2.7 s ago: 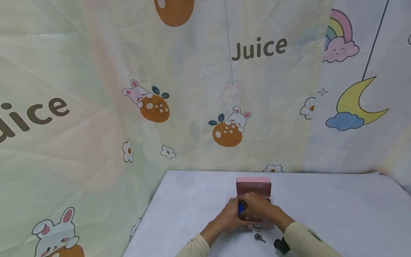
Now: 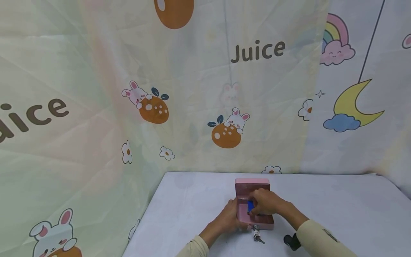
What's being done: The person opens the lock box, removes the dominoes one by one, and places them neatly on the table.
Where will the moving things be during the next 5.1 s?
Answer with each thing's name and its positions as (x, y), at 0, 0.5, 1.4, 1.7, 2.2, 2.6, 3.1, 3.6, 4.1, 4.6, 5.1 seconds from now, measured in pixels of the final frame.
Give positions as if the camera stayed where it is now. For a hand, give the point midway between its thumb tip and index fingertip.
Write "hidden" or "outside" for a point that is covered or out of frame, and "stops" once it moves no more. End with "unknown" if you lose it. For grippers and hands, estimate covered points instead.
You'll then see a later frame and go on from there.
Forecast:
dark blue domino: (250, 206) (254, 207) (261, 207) (264, 208) (270, 207) (273, 208) (277, 207) (282, 208) (284, 211) (288, 213) (290, 215)
right hand: (252, 211) (255, 212) (261, 212) (264, 212) (270, 212) (275, 213) (279, 212) (282, 212) (285, 215) (289, 218) (291, 219)

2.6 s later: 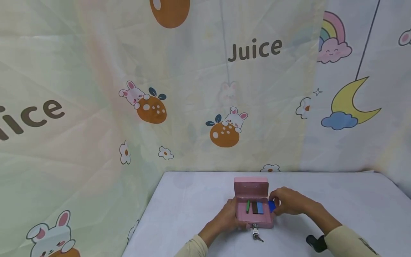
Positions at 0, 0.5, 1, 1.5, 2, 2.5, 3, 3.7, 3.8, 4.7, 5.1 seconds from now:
dark blue domino: (272, 206) (275, 206) (280, 206) (283, 209) (286, 212) (288, 213) (289, 215) stops
right hand: (273, 211) (277, 210) (281, 211) (284, 213) (288, 216) (290, 217) stops

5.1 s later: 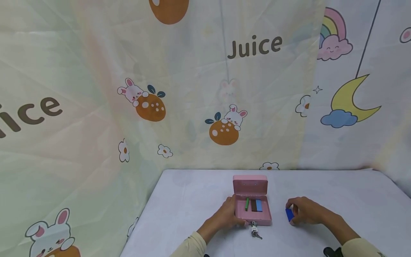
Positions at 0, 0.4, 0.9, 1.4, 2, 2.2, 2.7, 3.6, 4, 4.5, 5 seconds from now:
green domino: (247, 204) (247, 204) (247, 204) (247, 204) (247, 204) (248, 203) (246, 203) (239, 212) stops
right hand: (290, 218) (290, 216) (278, 211) (259, 208) (247, 209) (247, 210) (244, 211) (239, 215) stops

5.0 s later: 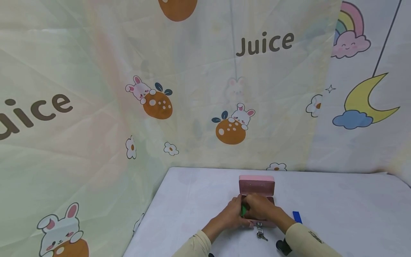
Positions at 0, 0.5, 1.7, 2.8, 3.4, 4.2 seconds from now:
green domino: (243, 211) (243, 210) (244, 207) (248, 207) (251, 207) (257, 206)
right hand: (243, 214) (242, 214) (244, 212) (248, 213) (251, 213) (257, 212)

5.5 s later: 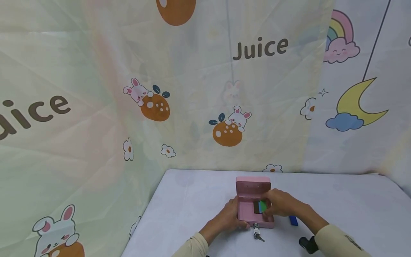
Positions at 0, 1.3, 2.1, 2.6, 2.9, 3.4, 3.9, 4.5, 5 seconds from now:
green domino: (263, 206) (272, 207) (280, 208) (285, 209) (288, 210) (291, 211) (295, 212) (298, 214) (299, 216)
right hand: (264, 211) (272, 212) (281, 212) (286, 214) (288, 214) (292, 215) (294, 216) (298, 218) (298, 221)

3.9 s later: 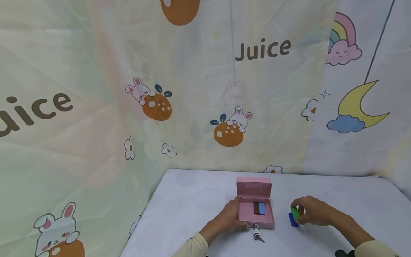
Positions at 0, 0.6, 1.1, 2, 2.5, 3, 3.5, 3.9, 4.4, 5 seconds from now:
green domino: (295, 213) (298, 216) (299, 217) (300, 219) (301, 219) (302, 222) stops
right hand: (295, 217) (298, 219) (299, 222) (300, 223) (301, 223) (294, 217) (280, 213) (267, 211) (264, 210) (262, 211)

